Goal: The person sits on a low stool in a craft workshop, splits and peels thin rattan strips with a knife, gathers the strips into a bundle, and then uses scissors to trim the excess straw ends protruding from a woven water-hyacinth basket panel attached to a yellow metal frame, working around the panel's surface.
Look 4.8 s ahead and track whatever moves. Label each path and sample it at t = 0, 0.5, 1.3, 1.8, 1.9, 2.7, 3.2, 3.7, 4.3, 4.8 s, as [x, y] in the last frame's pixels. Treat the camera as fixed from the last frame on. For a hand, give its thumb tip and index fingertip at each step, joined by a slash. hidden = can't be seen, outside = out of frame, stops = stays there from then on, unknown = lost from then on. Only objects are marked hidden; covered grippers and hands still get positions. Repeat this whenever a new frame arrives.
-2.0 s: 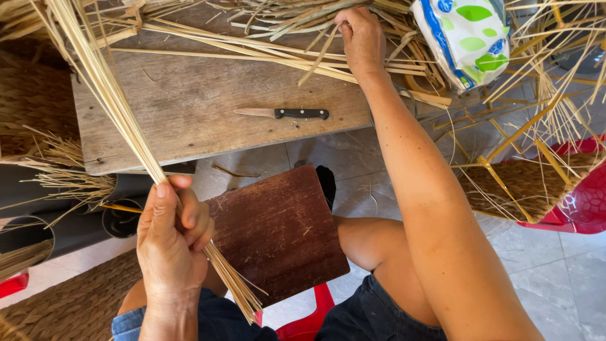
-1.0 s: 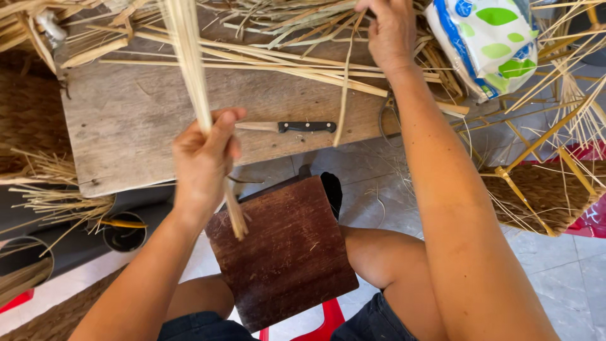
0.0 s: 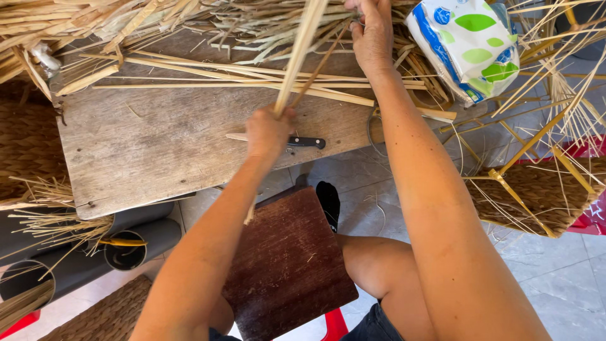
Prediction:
slim bundle of pale rattan strips: [297, 57] [203, 59] [167, 176] [274, 180] [269, 186] [324, 276] [293, 226] [239, 259] [242, 279] [246, 256]
flat dried water-hyacinth strip: [320, 64] [266, 60] [345, 207] [184, 213] [187, 221] outside [206, 272] [195, 283] [239, 282] [220, 249]
left hand: [291, 109]/[291, 111] [210, 112]/[212, 116] [186, 276]/[220, 241] [251, 268]/[231, 215] [254, 264]/[236, 213] [279, 312]/[298, 307] [261, 285]/[276, 260] [230, 271]/[249, 258] [243, 272]/[246, 257] [246, 260]/[261, 257]
right hand: [347, 11]/outside [347, 12]/outside [298, 167]/[284, 170] [277, 240]/[246, 226] [273, 250]/[241, 235] [287, 253]/[287, 247] [304, 261]/[299, 266] [239, 312]/[218, 314] [227, 309]/[233, 308] [247, 274]/[253, 271]

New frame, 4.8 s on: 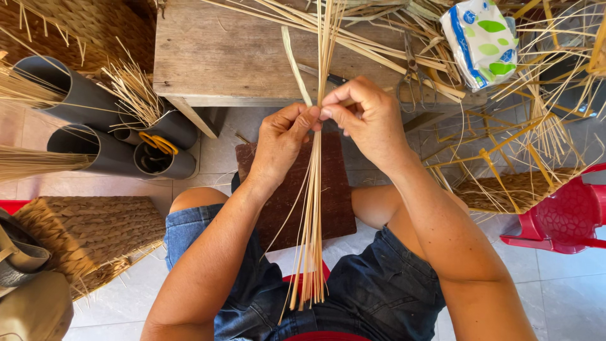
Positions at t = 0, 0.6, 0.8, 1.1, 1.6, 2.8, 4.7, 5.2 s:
slim bundle of pale rattan strips: [320, 104] [312, 105] [301, 106] [355, 167] [345, 188] [301, 107] [141, 43] [61, 89]
flat dried water-hyacinth strip: [305, 93] [330, 140] [302, 152] [302, 163] [305, 138] [301, 122] [119, 78] [59, 134]
thick bunch of long rattan strips: [38, 163] [38, 163] [38, 163] [38, 163] [38, 163] [38, 163] hidden [8, 156]
left hand: [315, 112]/[322, 119] [314, 130]/[316, 125] [310, 126]/[312, 123] [310, 134]/[315, 123] [310, 125]/[304, 117] [328, 164]/[335, 159] unknown
right hand: [321, 111]/[327, 109] [329, 109]/[319, 101] [321, 111]/[311, 102] [311, 117]/[302, 113] [314, 118]/[309, 117] [313, 111]/[307, 99] [101, 84]/[103, 84] [47, 127]/[40, 109]

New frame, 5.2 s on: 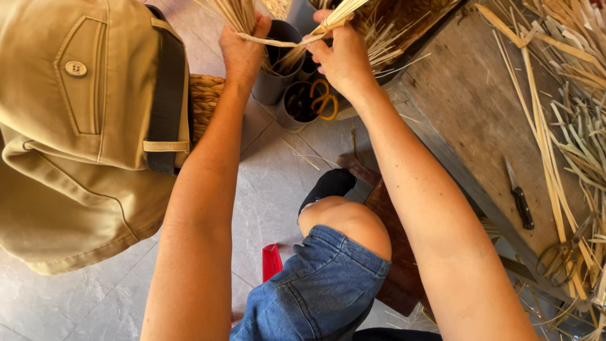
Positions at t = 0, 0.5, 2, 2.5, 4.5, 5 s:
slim bundle of pale rattan strips: [346, 9] hidden outside hidden hidden hidden
flat dried water-hyacinth strip: [298, 44] [300, 19] hidden hidden hidden hidden
thick bunch of long rattan strips: [237, 17] [259, 18] outside [254, 8] stops
left hand: outside [312, 20]/[301, 10] outside [315, 95]/[285, 54] [327, 134]/[312, 121] [327, 140]/[314, 123]
right hand: [300, 30]/[309, 7] outside [375, 234]/[367, 225] [446, 267]/[442, 252] outside unknown

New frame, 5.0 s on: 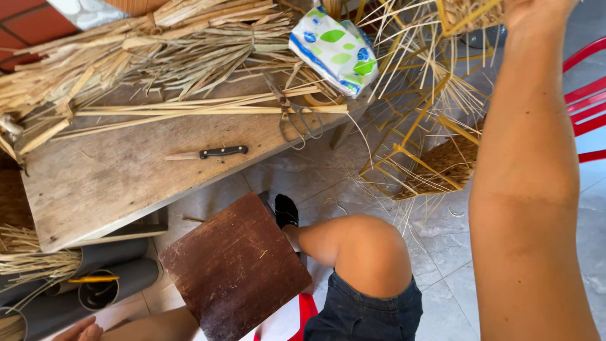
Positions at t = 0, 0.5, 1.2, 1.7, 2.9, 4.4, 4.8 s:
yellow metal basket frame with woven panel: hidden hidden [453, 116] [224, 226] [203, 244] [195, 245] [195, 245]
left hand: [107, 302]/[105, 296] [101, 295]/[96, 292] outside/[75, 301] outside outside [86, 334]/[82, 328] [82, 309]/[70, 298]

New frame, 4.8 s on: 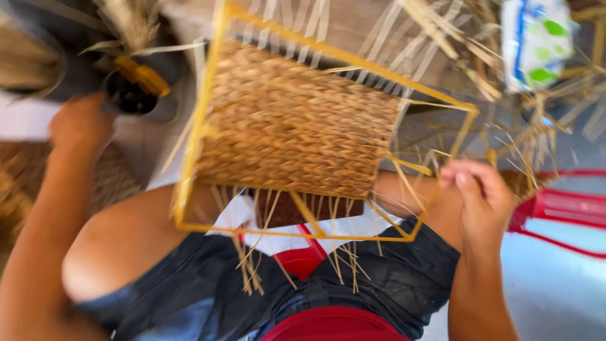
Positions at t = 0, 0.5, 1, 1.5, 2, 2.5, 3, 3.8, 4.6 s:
yellow metal basket frame with woven panel: [295, 123] [295, 123] [304, 131] [318, 184] [378, 243] [417, 218] [397, 264] [354, 247] [324, 235]
dark metal scissors: [465, 59] [462, 60] [506, 120] [584, 314] outside outside outside [463, 322] [457, 307]
left hand: [120, 106]/[107, 84] [121, 123]/[121, 103] [218, 173]/[219, 160] outside outside outside outside unknown
right hand: [466, 170]/[462, 163] [448, 82]/[471, 53] [510, 106]/[514, 110] [575, 292]/[578, 269] outside/[548, 329] outside outside [440, 333]/[474, 315] [432, 320]/[467, 303]

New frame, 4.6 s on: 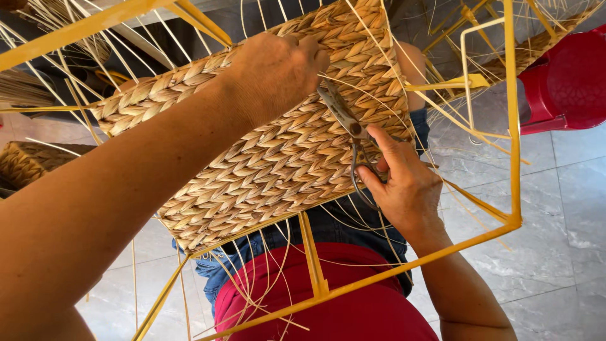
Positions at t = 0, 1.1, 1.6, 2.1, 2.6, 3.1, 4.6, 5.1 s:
dark metal scissors: [355, 133] [367, 123] [367, 123] [371, 106] [367, 87] [368, 80] [342, 99] [345, 106]
left hand: [300, 74]/[304, 58] [308, 69]/[301, 59] [304, 51]/[306, 42] [280, 51]/[289, 33] [317, 19]/[329, 3] [322, 11]/outside [283, 55]/[287, 41] [296, 49]/[296, 37]
right hand: [360, 170]/[371, 127] [359, 160]/[380, 115] [360, 163]/[378, 117] [357, 146]/[382, 98] [363, 136]/[385, 85] [366, 128]/[384, 76] [356, 144]/[352, 88] [358, 147]/[353, 93]

